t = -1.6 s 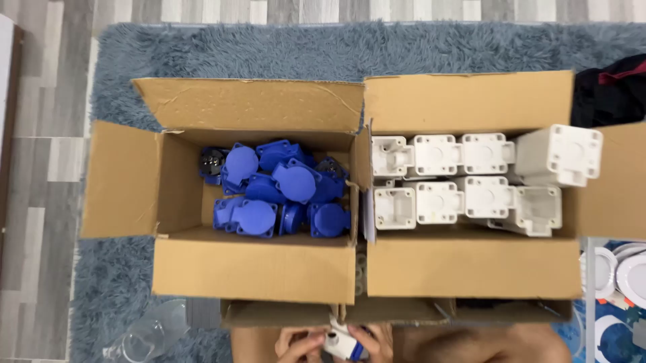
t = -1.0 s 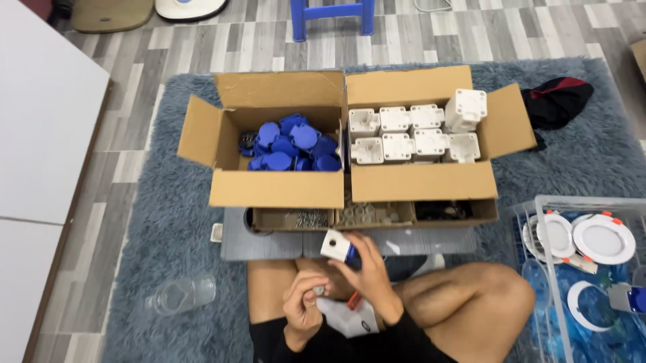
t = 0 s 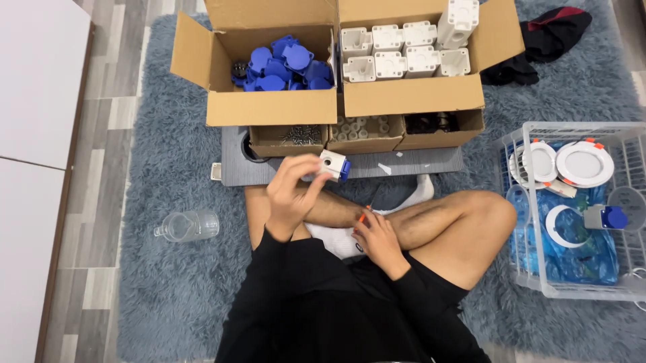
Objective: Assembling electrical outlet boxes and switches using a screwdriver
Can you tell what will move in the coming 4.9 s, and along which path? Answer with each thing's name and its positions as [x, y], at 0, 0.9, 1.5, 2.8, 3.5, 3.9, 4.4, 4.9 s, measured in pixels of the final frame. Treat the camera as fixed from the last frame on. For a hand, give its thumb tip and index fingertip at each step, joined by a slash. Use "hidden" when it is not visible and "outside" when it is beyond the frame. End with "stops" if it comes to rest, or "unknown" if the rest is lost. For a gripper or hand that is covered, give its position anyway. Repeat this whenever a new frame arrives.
orange-handled screwdriver: [366, 211] [422, 199] [433, 188] [422, 186] [418, 187] stops
left hand: [331, 172]/[321, 167] [354, 180]/[350, 160] [352, 174]/[352, 161] [354, 177]/[357, 160] stops
right hand: [353, 236]/[355, 228] [438, 210]/[444, 203] [467, 196]/[467, 188] [449, 185]/[446, 183] [437, 190]/[439, 181] [442, 183]/[435, 180] [452, 177]/[435, 175] [446, 178]/[434, 176]

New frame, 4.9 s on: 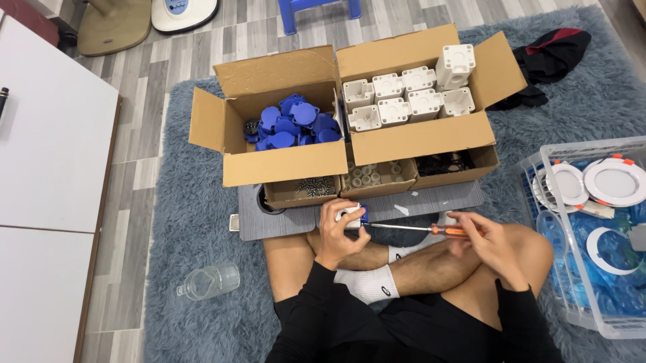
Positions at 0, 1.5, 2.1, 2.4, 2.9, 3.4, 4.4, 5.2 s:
orange-handled screwdriver: [430, 230] [433, 222] [434, 224] [435, 225] [436, 222] [439, 222] [442, 217] [432, 229]
left hand: [363, 227]/[366, 212] [363, 225]/[365, 209] [364, 225]/[365, 210] [363, 223]/[364, 209] [363, 215]/[368, 212] [333, 203]/[334, 201] [362, 224]/[355, 200] [369, 231]/[363, 220]
right hand: [460, 218]/[448, 217] [457, 231]/[458, 216] [457, 230]/[452, 217] [462, 223]/[457, 218] [466, 223]/[461, 219] [472, 226]/[467, 222] [480, 225]/[474, 216] [471, 228]/[466, 222]

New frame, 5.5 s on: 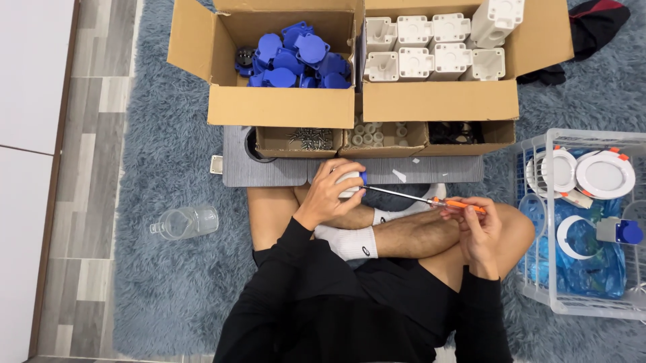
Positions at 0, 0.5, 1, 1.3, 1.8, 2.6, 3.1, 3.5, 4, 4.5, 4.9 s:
right hand: [471, 207]/[467, 201] [473, 203]/[467, 197] [455, 207]/[452, 200] [452, 209]/[451, 196] [450, 213]/[457, 198] [465, 198]/[447, 196] [459, 201]/[445, 199] [453, 212]/[458, 198] [453, 210]/[458, 198] [454, 209]/[459, 195] [459, 198]/[456, 191]

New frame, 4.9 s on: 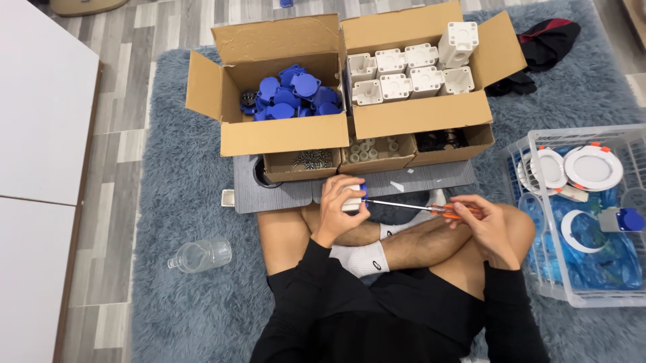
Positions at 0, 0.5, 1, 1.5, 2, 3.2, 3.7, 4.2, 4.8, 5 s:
white outlet box with blue cover: [351, 197] [361, 191] [353, 188] [360, 193] [360, 193] [359, 195] [364, 200] [368, 201] stops
orange-handled screwdriver: [429, 208] [436, 202] [445, 209] [514, 229] [526, 235] [466, 213] [447, 214] stops
left hand: [364, 204]/[366, 196] [370, 198]/[367, 190] [359, 200]/[361, 198] [305, 170]/[299, 173] [335, 181]/[324, 185] [376, 205]/[376, 189] [378, 206]/[378, 199] [376, 208]/[377, 200] [381, 208]/[385, 202] [382, 210]/[386, 203]
right hand: [456, 204]/[452, 198] [459, 210]/[461, 202] [472, 215]/[473, 212] [540, 248]/[546, 241] [554, 260]/[555, 247] [504, 212]/[496, 206] [483, 214]/[478, 207] [487, 212]/[482, 205] [481, 204]/[472, 204] [472, 213]/[467, 204]

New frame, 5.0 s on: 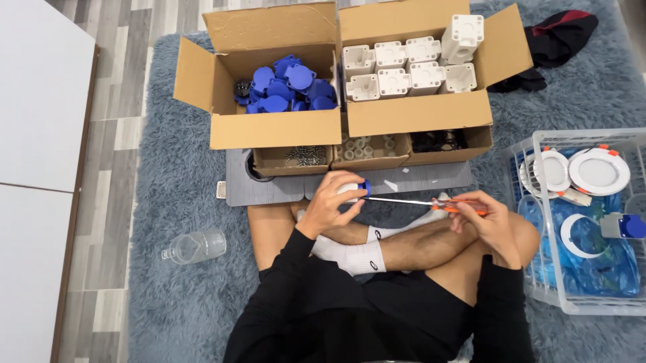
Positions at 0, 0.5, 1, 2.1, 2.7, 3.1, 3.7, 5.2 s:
white outlet box with blue cover: [353, 191] [357, 192] [357, 194] [352, 185] [355, 186] [354, 185] [356, 185] [351, 174]
orange-handled screwdriver: [432, 204] [430, 203] [430, 205] [430, 208] [439, 206] [431, 208] [435, 208] [445, 205]
left hand: [363, 200]/[367, 194] [368, 203]/[373, 195] [365, 205]/[372, 197] [361, 199]/[366, 191] [362, 197]/[366, 190] [360, 199]/[366, 190] [364, 200]/[369, 192] [307, 156]/[307, 145]
right hand: [458, 205]/[453, 196] [456, 209]/[454, 199] [454, 209]/[453, 196] [461, 203]/[459, 195] [466, 200]/[463, 196] [463, 200]/[451, 200] [460, 209]/[453, 202] [472, 215]/[471, 204]

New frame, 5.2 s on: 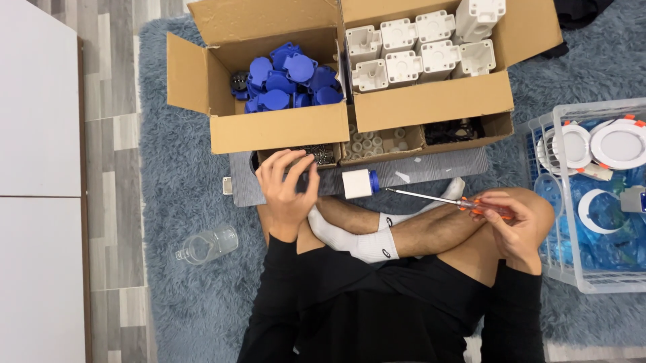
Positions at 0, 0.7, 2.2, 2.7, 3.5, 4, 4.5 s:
orange-handled screwdriver: [458, 203] [460, 200] [448, 203] [446, 203] [442, 204] stops
left hand: [313, 166]/[313, 156] [370, 199]/[363, 174] [375, 203]/[373, 196] [373, 205]/[375, 198] [373, 206]/[377, 199] [371, 203]/[376, 197] [369, 200]/[375, 193]
right hand: [486, 214]/[486, 201] [497, 212]/[495, 203] [483, 202]/[480, 199] [474, 214]/[477, 205] [472, 206]/[465, 193] [469, 212]/[473, 199] [469, 207]/[469, 195]

